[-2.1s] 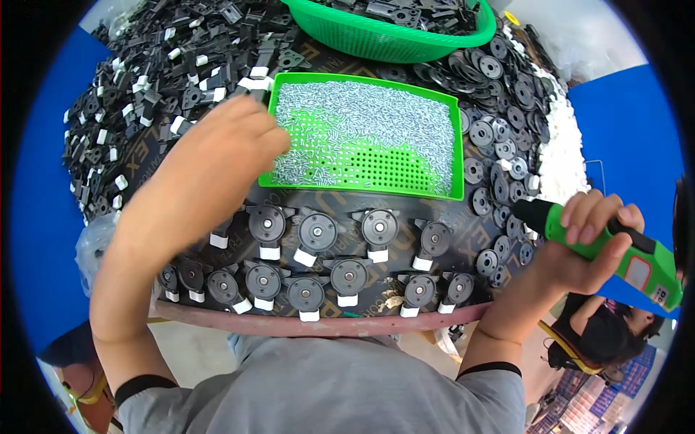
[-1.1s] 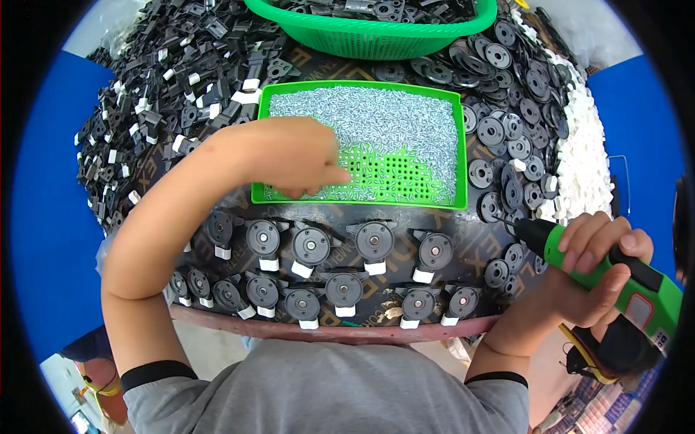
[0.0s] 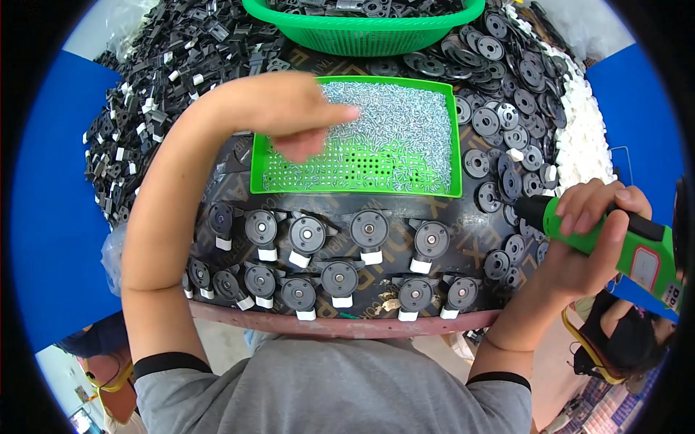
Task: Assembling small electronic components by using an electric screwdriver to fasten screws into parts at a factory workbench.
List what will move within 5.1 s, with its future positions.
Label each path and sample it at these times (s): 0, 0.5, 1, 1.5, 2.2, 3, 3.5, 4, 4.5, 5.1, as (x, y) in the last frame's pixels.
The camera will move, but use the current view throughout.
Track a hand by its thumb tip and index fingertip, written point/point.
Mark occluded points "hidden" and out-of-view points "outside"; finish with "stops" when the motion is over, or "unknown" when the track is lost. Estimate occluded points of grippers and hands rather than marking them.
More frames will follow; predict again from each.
green electric screwdriver: (608, 239) (603, 249) (601, 243) (599, 250) (604, 261) (600, 247) (600, 253) (600, 253) (613, 268) (613, 180)
left hand: (361, 113)/(304, 152) (432, 119)/(403, 164) (405, 88)/(396, 153) (406, 90)/(415, 151) (409, 118)/(390, 176) (350, 173)/(376, 174) (403, 128)/(424, 132) (333, 188)/(366, 138) (347, 187)/(375, 140) (373, 202)/(396, 174)
right hand: (617, 225)/(624, 178) (603, 233)/(614, 188) (598, 222)/(607, 183) (594, 235)/(606, 189) (607, 249)/(617, 202) (598, 231)/(608, 188) (595, 235)/(606, 195) (593, 239)/(608, 195) (605, 273)/(630, 182) (602, 127)/(577, 69)

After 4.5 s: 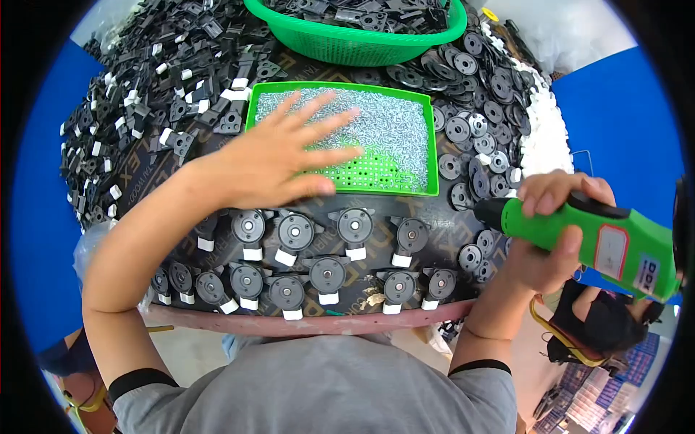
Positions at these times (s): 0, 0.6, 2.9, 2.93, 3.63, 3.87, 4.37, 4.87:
green electric screwdriver: (581, 237) (574, 168) (539, 282) (539, 284) (522, 252) (549, 246) (511, 178) (524, 269)
left hand: (332, 186)/(357, 143) (357, 200)/(375, 175) (411, 251)/(415, 215) (410, 251)/(414, 215) (408, 248)/(403, 213) (411, 251)/(402, 216) (406, 253)/(393, 217) (402, 251)/(395, 215)
right hand: (575, 239)/(590, 171) (565, 129)/(548, 87) (526, 279)/(541, 228) (525, 278)/(540, 227) (487, 237)/(495, 204) (566, 240)/(555, 192) (464, 152)/(470, 125) (541, 283)/(543, 227)

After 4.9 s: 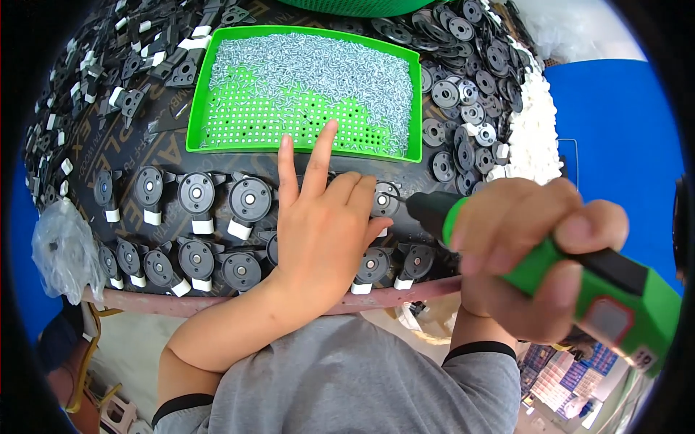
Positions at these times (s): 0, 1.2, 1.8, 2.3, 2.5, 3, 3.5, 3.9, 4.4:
green electric screwdriver: (548, 271) (528, 121) (571, 261) (526, 284) (525, 282) (522, 298) (581, 208) (521, 137) (518, 152)
left hand: (376, 223)/(369, 182) (378, 226)/(367, 183) (381, 225)/(371, 182) (377, 226)/(369, 187) (377, 226)/(368, 187) (373, 221)/(371, 180) (304, 211)/(301, 163) (317, 214)/(320, 172) (315, 212)/(321, 171)
right hand: (565, 289)/(580, 223) (456, 78)/(457, 48) (604, 272)/(605, 217) (509, 294)/(521, 240) (504, 299)/(517, 243) (469, 324)/(495, 267) (609, 174)/(595, 108) (450, 88)/(464, 63) (529, 116)/(517, 74)

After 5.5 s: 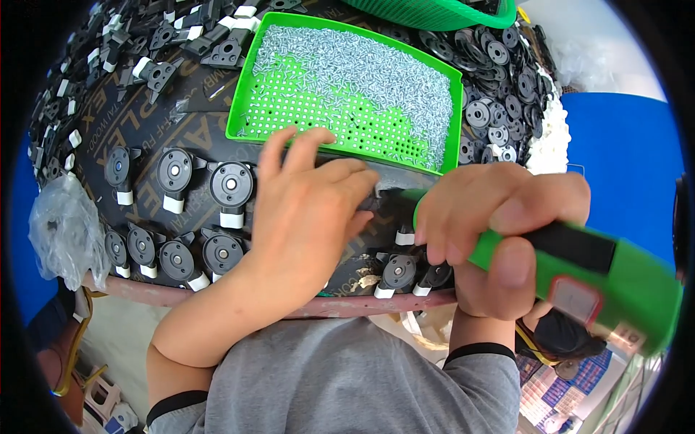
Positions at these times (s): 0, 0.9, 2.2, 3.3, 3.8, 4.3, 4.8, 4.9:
green electric screwdriver: (543, 260) (554, 197) (580, 249) (594, 258) (550, 309) (534, 318) (582, 199) (571, 187)
round black part with white tab: (365, 199) (373, 197) (382, 198) stops
round black part with white tab: (279, 192) (279, 192) (279, 192) (279, 192) (279, 192) (279, 192) (301, 186) (315, 182)
left hand: (358, 214)/(373, 177) (364, 216)/(365, 171) (370, 216)/(369, 185) (369, 216)/(370, 167) (362, 212)/(372, 169) (370, 210)/(361, 184) (284, 210)/(299, 168) (300, 208)/(311, 168)
right hand: (524, 267)/(528, 211) (534, 158)/(532, 117) (603, 239)/(608, 179) (613, 232)/(611, 194) (525, 312)/(526, 243) (505, 348)/(520, 275) (573, 139)/(575, 120) (551, 132)/(551, 109)

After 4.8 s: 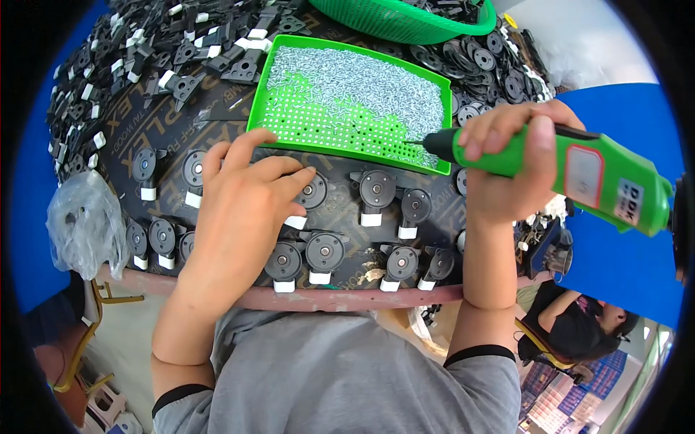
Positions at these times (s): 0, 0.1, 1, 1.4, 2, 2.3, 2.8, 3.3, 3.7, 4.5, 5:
green electric screwdriver: (554, 165) (540, 155) (485, 225) (469, 178) (524, 134) (515, 128) (496, 208) (471, 154) (524, 122) (541, 227) (464, 239)
round black part with white tab: (308, 191) (321, 187) (338, 188) (344, 191) (346, 189) (347, 188) (348, 188) (351, 188) (346, 184) (353, 185) (348, 183)
left hand: (293, 207)/(306, 169) (307, 205)/(317, 169) (334, 207)/(335, 165) (332, 203)/(335, 167) (343, 211)/(334, 163) (343, 209)/(335, 167) (340, 206)/(335, 170) (339, 203)/(331, 177) (340, 202)/(330, 162) (347, 206)/(344, 163) (338, 203)/(341, 165)
right hand: (534, 112)/(536, 97) (512, 110)/(512, 92) (522, 248)/(500, 175) (419, 190)/(430, 137) (488, 91)/(492, 78) (483, 91)/(478, 70) (541, 215)/(511, 142) (400, 138)/(414, 107) (489, 80)/(493, 68) (579, 216)/(563, 163) (408, 242)/(423, 184)

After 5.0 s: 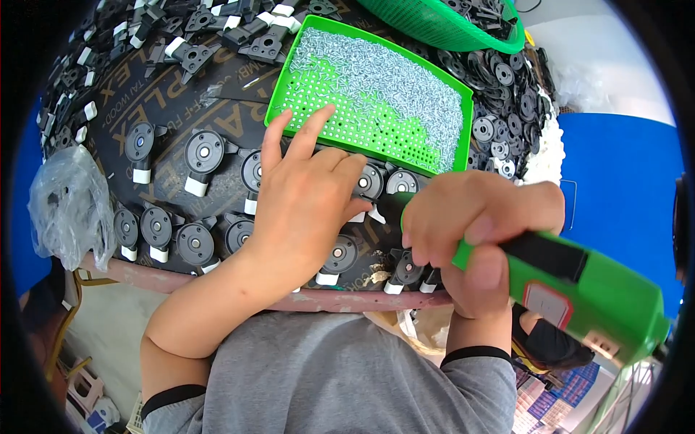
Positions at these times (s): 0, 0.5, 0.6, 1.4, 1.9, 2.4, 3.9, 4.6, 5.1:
green electric screwdriver: (527, 273) (576, 219) (571, 185) (573, 274) (489, 355) (515, 337) (538, 319) (510, 314) (553, 173)
round black part with white tab: (338, 254) (338, 254) (338, 254) (343, 254) (344, 247) (355, 249) (370, 238) (372, 240) (375, 234)
left hand: (353, 202)/(363, 164) (363, 203)/(366, 158) (357, 202)/(357, 155) (330, 281)/(342, 231) (333, 265)/(346, 225) (347, 266)/(354, 231) (360, 260)/(368, 221) (358, 254)/(367, 222) (362, 257)/(367, 217)
right hand: (487, 274)/(486, 213) (585, 198)/(578, 161) (560, 146)/(555, 126) (623, 282)/(624, 247) (442, 379)/(470, 319) (492, 377)/(511, 326) (588, 341)/(581, 301) (445, 366)/(467, 300) (541, 124)/(539, 111)

